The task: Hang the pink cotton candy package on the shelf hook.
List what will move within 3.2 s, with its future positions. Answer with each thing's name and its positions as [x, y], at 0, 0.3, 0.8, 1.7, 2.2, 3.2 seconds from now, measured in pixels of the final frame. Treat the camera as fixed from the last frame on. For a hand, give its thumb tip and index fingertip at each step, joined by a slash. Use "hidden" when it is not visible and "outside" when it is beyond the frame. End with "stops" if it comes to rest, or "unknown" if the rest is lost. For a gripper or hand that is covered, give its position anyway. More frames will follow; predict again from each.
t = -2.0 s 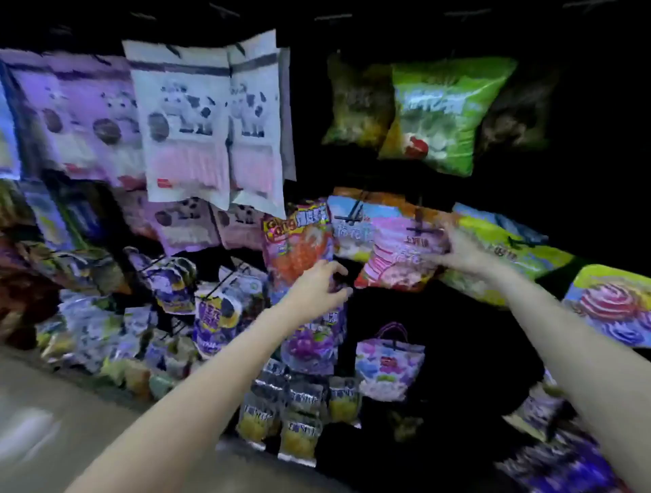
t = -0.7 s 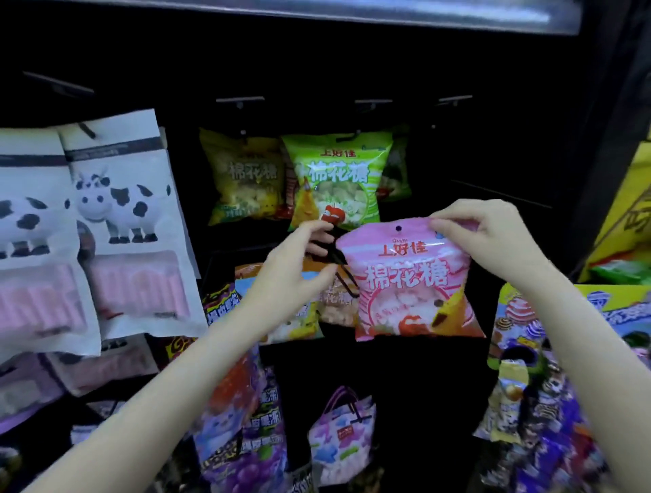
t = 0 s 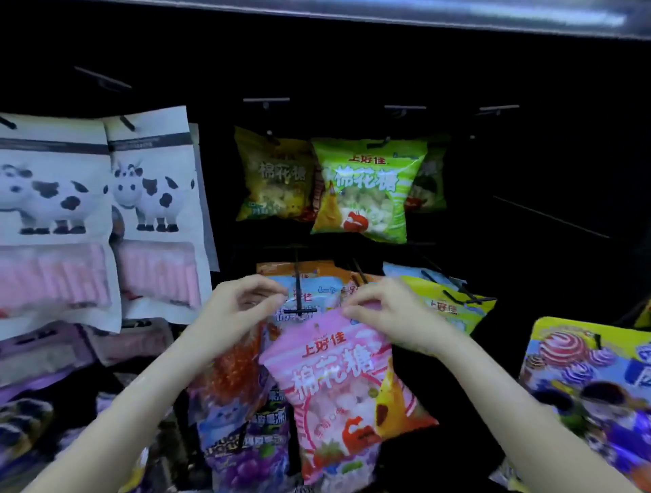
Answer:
pink cotton candy bag: [341, 391] [308, 368] [327, 263] [276, 186] [267, 184] [299, 184]
green cotton candy bag: [364, 188] [364, 188] [364, 188] [364, 188] [383, 190] [490, 170]
left hand: [294, 299]/[292, 298] [271, 316]/[276, 312] [276, 204]/[281, 198] [305, 201]/[310, 178] [333, 200]/[323, 173] [459, 201]/[435, 127]
right hand: [343, 309]/[341, 312] [320, 320]/[317, 322] [347, 187]/[343, 186] [406, 154]/[440, 138] [375, 189]/[418, 160] [507, 173]/[536, 131]

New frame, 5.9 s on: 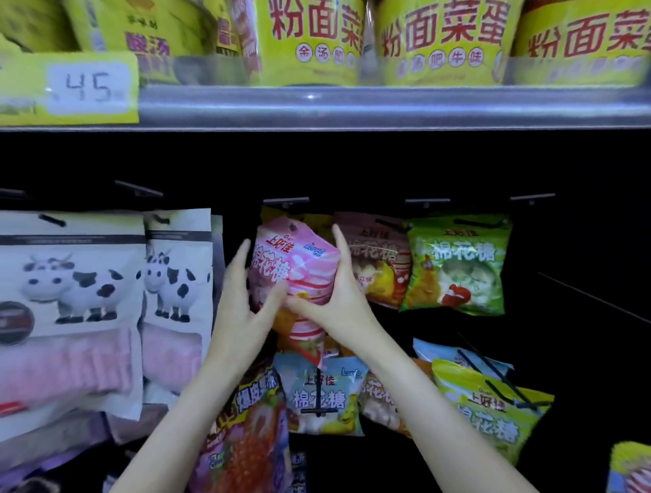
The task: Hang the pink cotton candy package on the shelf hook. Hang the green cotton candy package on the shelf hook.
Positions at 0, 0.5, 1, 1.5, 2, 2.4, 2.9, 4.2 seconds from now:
pink cotton candy bag: [295, 283] [342, 300] [411, 282] [411, 278] [406, 282] [400, 276] stops
yellow cotton candy bag: [490, 412] [490, 412] [490, 412] [490, 412] [490, 412] [490, 412] [485, 419] [507, 399]
left hand: [282, 275]/[246, 237] [330, 326]/[286, 229] [413, 299]/[372, 220] [417, 297]/[375, 217] [411, 287]/[371, 222] [375, 319]/[375, 287] [449, 402]/[453, 368] [458, 424]/[406, 317]
right hand: [277, 294]/[331, 220] [346, 312]/[417, 206] [413, 301]/[442, 227] [416, 298]/[447, 226] [409, 289]/[433, 231] [481, 316]/[467, 298] [516, 388]/[498, 372] [515, 316]/[515, 317]

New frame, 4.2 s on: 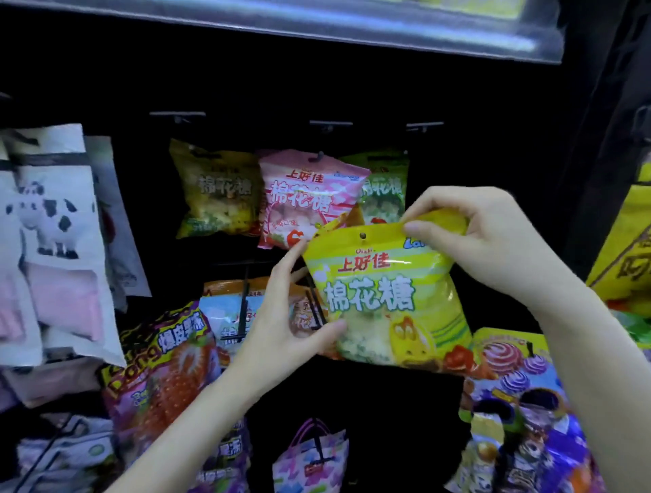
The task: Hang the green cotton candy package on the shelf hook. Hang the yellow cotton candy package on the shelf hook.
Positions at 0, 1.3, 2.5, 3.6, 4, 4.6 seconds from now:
yellow cotton candy bag: [389, 295] [204, 219] [217, 202] stops
blue cotton candy bag: [229, 323] [229, 323] [238, 326] [372, 424] [390, 350] [408, 345]
left hand: [351, 321]/[312, 236] [205, 216]/[133, 133] [239, 335]/[258, 319] [363, 429]/[338, 340] [383, 353]/[369, 319] [402, 343]/[389, 310]
right hand: [399, 225]/[400, 228] [218, 194]/[238, 149] [268, 319]/[277, 280] [402, 360]/[397, 369] [396, 361]/[425, 319] [407, 350]/[431, 315]

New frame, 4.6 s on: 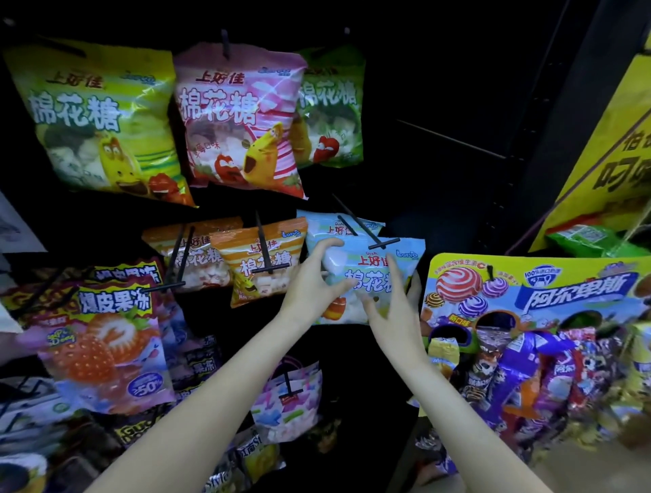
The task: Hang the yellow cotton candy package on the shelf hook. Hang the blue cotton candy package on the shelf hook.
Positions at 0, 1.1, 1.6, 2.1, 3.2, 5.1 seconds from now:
blue cotton candy bag: [366, 280] [357, 269] [357, 263] stops
orange cotton candy bag: [259, 260] [259, 260] [259, 260] [244, 269] [161, 338] [209, 297]
left hand: [359, 279]/[345, 244] [324, 272]/[321, 238] [196, 314]/[203, 286] [176, 336]/[184, 303] [161, 335]/[129, 279] unknown
right hand: [364, 285]/[390, 246] [356, 292]/[357, 256] [278, 293]/[285, 251] [278, 256]/[274, 253] [188, 289]/[187, 283] unknown

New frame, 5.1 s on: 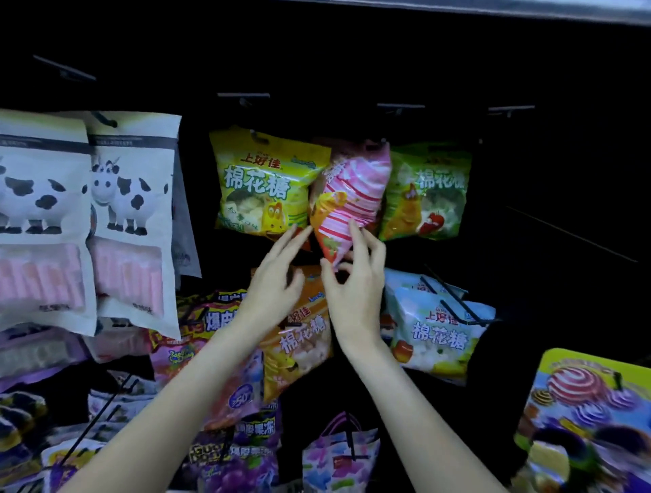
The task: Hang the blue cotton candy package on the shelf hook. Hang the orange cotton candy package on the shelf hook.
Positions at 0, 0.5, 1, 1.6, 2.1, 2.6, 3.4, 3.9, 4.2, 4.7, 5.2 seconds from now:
white cow package of pink candy: [132, 224] [132, 224] [132, 224] [121, 221] [89, 221] [87, 199] outside outside outside outside outside

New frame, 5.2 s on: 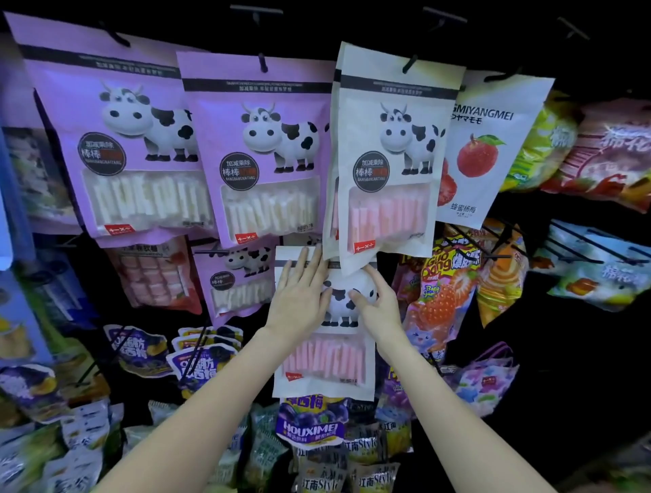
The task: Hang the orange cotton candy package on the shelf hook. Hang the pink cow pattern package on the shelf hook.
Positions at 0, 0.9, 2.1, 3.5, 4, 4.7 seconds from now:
white cow package of pink candy: [328, 323] [320, 320] [326, 288] hidden hidden hidden
white cow package of pink candy: [394, 161] [394, 161] [393, 162] [327, 336] [326, 324] [326, 322]
left hand: [327, 288]/[319, 270] [325, 289]/[327, 261] [318, 230]/[327, 212] [327, 295]/[329, 263] [324, 285]/[329, 258] [324, 286]/[329, 262]
right hand: [351, 289]/[359, 261] [350, 289]/[356, 258] [418, 228]/[421, 201] [345, 315]/[357, 295] [347, 308]/[357, 287] [344, 302]/[357, 285]

